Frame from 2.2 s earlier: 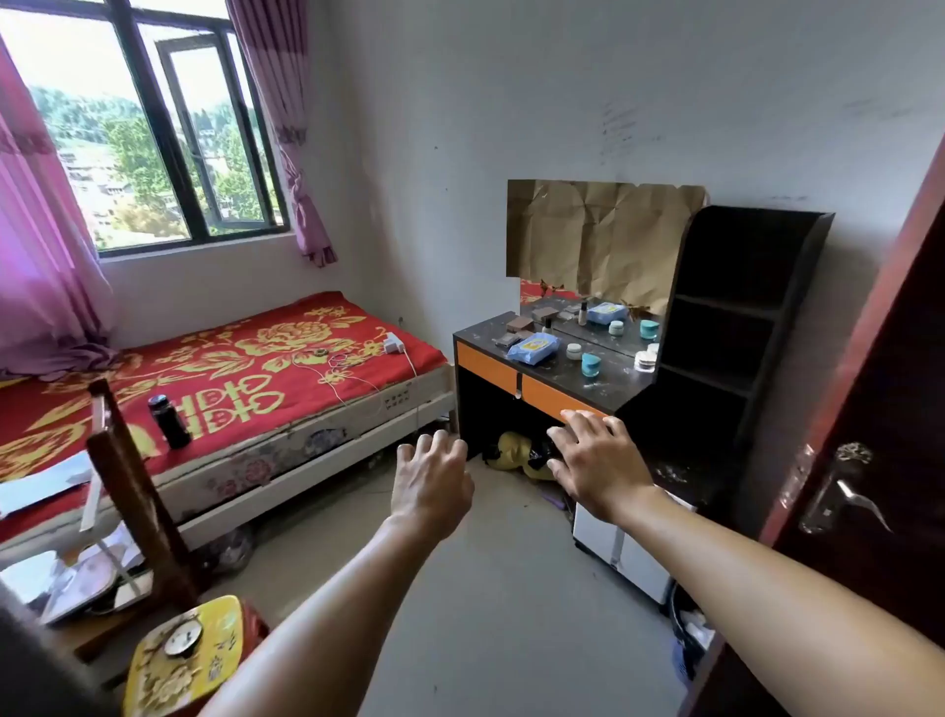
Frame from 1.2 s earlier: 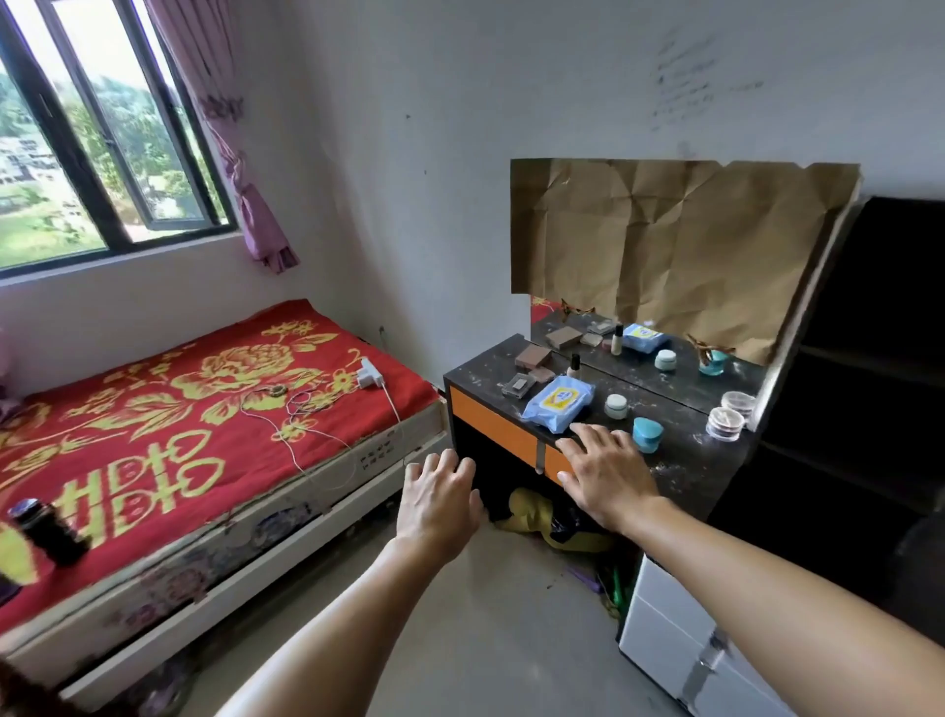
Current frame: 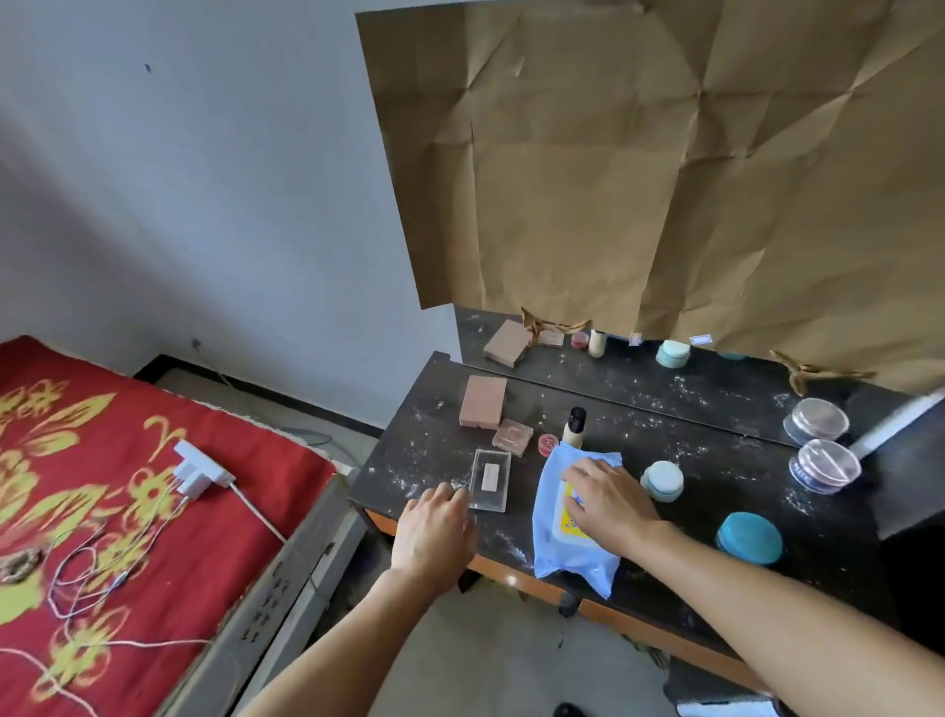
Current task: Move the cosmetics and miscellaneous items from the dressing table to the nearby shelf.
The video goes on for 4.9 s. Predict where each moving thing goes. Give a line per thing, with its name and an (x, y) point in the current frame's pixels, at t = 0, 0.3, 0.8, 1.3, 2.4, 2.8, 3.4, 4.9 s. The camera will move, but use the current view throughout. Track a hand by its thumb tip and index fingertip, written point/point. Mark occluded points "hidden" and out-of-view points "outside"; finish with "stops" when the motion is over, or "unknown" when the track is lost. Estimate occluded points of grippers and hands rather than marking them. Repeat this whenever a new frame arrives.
pink rectangular makeup case: (483, 401) (483, 401) (483, 398) (485, 409) (489, 410) (681, 493) outside outside
clear black compact with label: (490, 480) (490, 480) (484, 477) (486, 481) (550, 464) (826, 616) outside outside
left hand: (472, 509)/(465, 509) (448, 448)/(442, 449) (472, 405)/(479, 374) (474, 421)/(490, 373) (477, 402)/(475, 385) (685, 454)/(683, 463) outside outside
right hand: (572, 490)/(570, 484) (525, 456)/(528, 445) (470, 491)/(489, 444) (476, 502)/(505, 452) (550, 464)/(562, 476) (844, 599)/(828, 622) outside outside

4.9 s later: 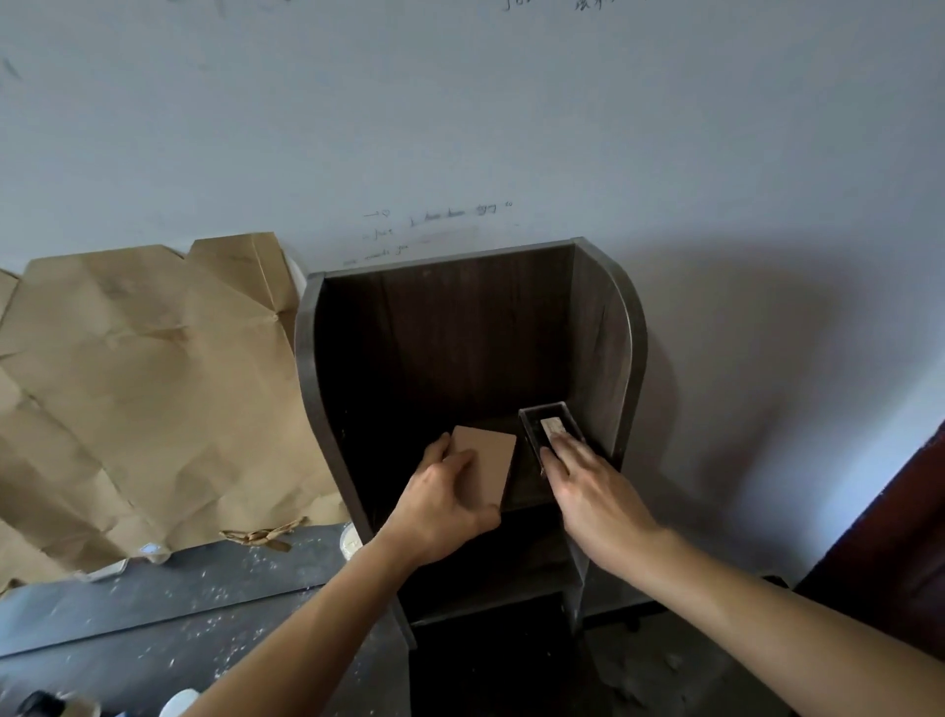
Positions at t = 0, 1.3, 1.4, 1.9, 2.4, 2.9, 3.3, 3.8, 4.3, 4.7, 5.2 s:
pink rectangular makeup case: (481, 466) (493, 445) stops
small square blush compact: outside outside outside outside outside outside outside outside outside (391, 590) (439, 454)
small round red pot: outside outside outside outside outside outside outside outside outside outside (542, 605)
left hand: (501, 506)/(471, 441) outside outside outside outside outside outside outside outside (396, 630)/(411, 536) (430, 496)/(431, 444)
right hand: (579, 504)/(551, 452) outside outside outside outside outside outside outside outside outside (516, 612)/(531, 583)

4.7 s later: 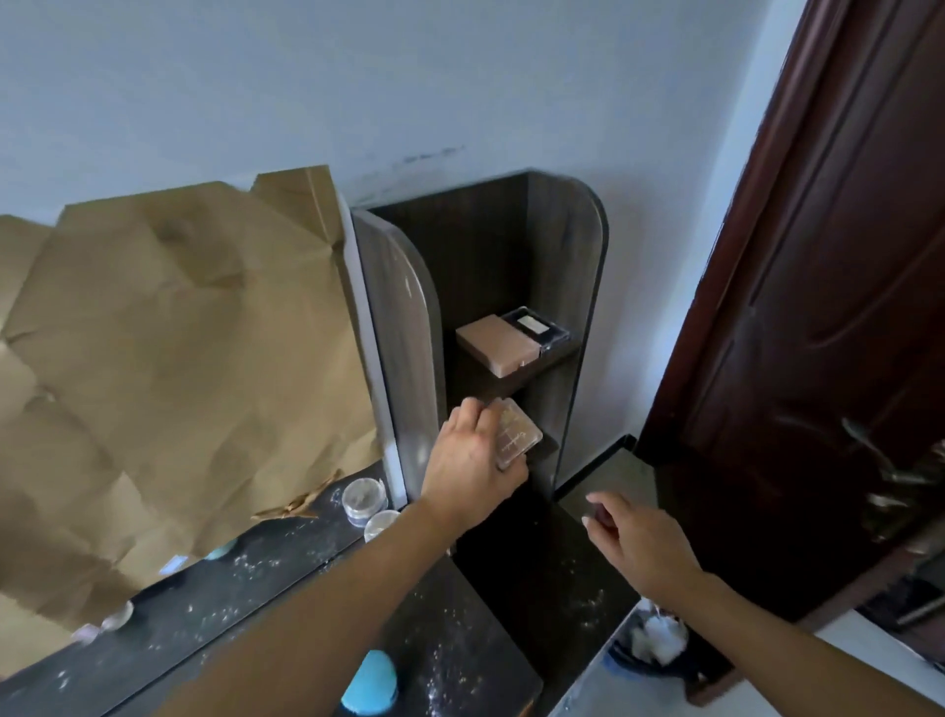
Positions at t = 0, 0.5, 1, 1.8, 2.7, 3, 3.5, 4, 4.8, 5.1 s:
small square blush compact: (512, 432) (467, 359) (451, 357) stops
small round red pot: (604, 516) (572, 437) (554, 377) (474, 375) stops
foundation bottle with black cap: outside outside outside outside outside outside outside outside (461, 610) (507, 607)
small white cream jar: (271, 712) (271, 712) (271, 712) (271, 712) (271, 712) (271, 712) outside (265, 687) (609, 606) (603, 523)
left hand: (526, 456)/(504, 397) (476, 389)/(458, 353) (480, 381)/(475, 356) (436, 408)/(433, 420) outside outside outside outside (469, 629)/(462, 619) (518, 623)/(509, 598)
right hand: (587, 521)/(591, 503) (559, 448)/(561, 426) (553, 388)/(538, 361) (486, 384)/(484, 369) outside/(328, 703) outside/(254, 691) outside/(244, 701) outside/(260, 669) (592, 633)/(603, 579) (596, 543)/(598, 498)

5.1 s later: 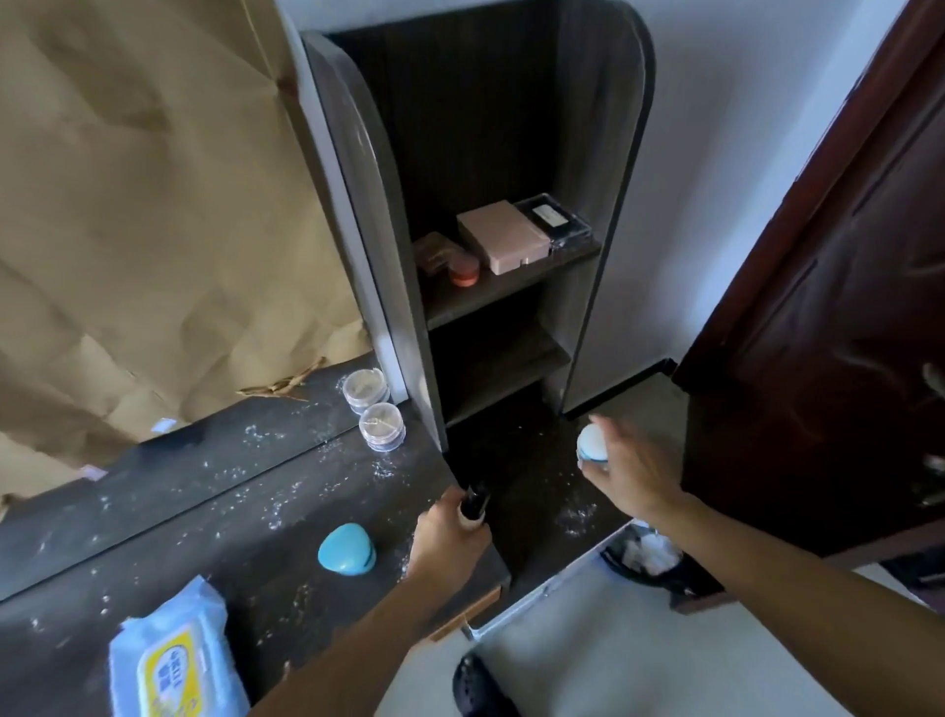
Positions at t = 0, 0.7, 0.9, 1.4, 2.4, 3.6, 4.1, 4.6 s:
foundation bottle with black cap: (472, 509) (472, 449) (487, 430) (526, 341) (542, 331) stops
small white cream jar: (594, 444) (519, 334) (517, 327) stops
teal cosmetic container: (347, 550) (347, 550) (347, 550) (347, 550) (347, 550) (332, 550) (440, 492) (476, 509)
clear round powder jar: (382, 427) (382, 427) (382, 427) (382, 427) (382, 427) (394, 450) (517, 398) (470, 350)
left hand: (480, 525)/(477, 501) (481, 469)/(473, 452) (495, 449)/(485, 436) (537, 354)/(523, 349) (407, 496)/(394, 488) (354, 560)/(319, 540) (464, 501)/(425, 485) (504, 515)/(462, 492)
right hand: (580, 462)/(593, 418) (520, 345)/(518, 318) (522, 340)/(514, 311) (614, 386)/(602, 373) (508, 445)/(493, 441) (386, 481)/(394, 438) (515, 431)/(509, 388) (460, 370)/(476, 346)

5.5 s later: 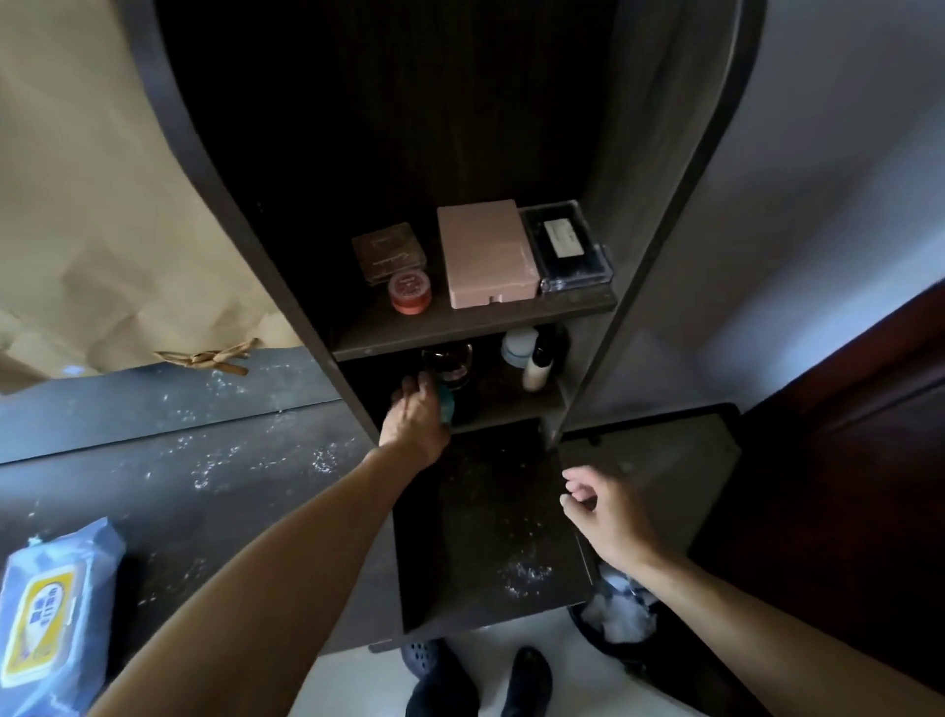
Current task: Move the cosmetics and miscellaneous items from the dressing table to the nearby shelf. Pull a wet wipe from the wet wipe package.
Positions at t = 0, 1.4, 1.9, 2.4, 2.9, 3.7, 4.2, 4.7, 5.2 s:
blue wet wipe package: (52, 621) (52, 621) (40, 627) (77, 612) (333, 583) (474, 226) (457, 235) (459, 239) (482, 246)
left hand: (449, 425)/(424, 374) outside (1, 710)/outside outside (228, 580)/(222, 568) (443, 250)/(417, 191) (445, 244)/(424, 217) (437, 232)/(392, 202) (465, 222)/(422, 231)
right hand: (563, 501)/(563, 479) (121, 592)/(125, 560) (56, 556)/(79, 553) (134, 530)/(150, 538) (407, 518)/(432, 546) (564, 181)/(567, 211) (501, 231)/(510, 177) (473, 197)/(490, 192) (500, 118)/(511, 150)

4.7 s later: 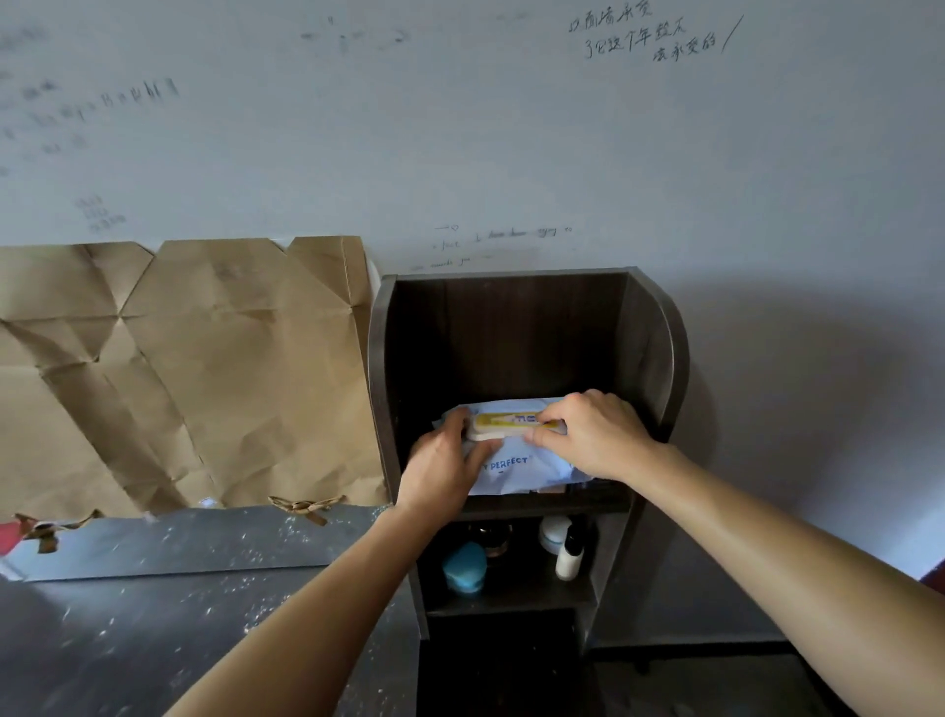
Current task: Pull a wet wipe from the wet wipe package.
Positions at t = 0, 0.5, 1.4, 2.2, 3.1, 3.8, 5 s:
white wet wipe: hidden hidden hidden hidden hidden (517, 427) (568, 400)
left hand: (496, 440)/(469, 415) (516, 435)/(486, 437) (497, 401)/(491, 413) (464, 420)/(463, 430) (462, 419)/(462, 431) (460, 413)/(458, 427) (510, 428)/(529, 424)
right hand: (522, 422)/(534, 416) (544, 372)/(550, 390) (553, 403)/(543, 403) (523, 439)/(519, 441) (527, 417)/(531, 431) (525, 411)/(537, 424) (596, 376)/(588, 386)

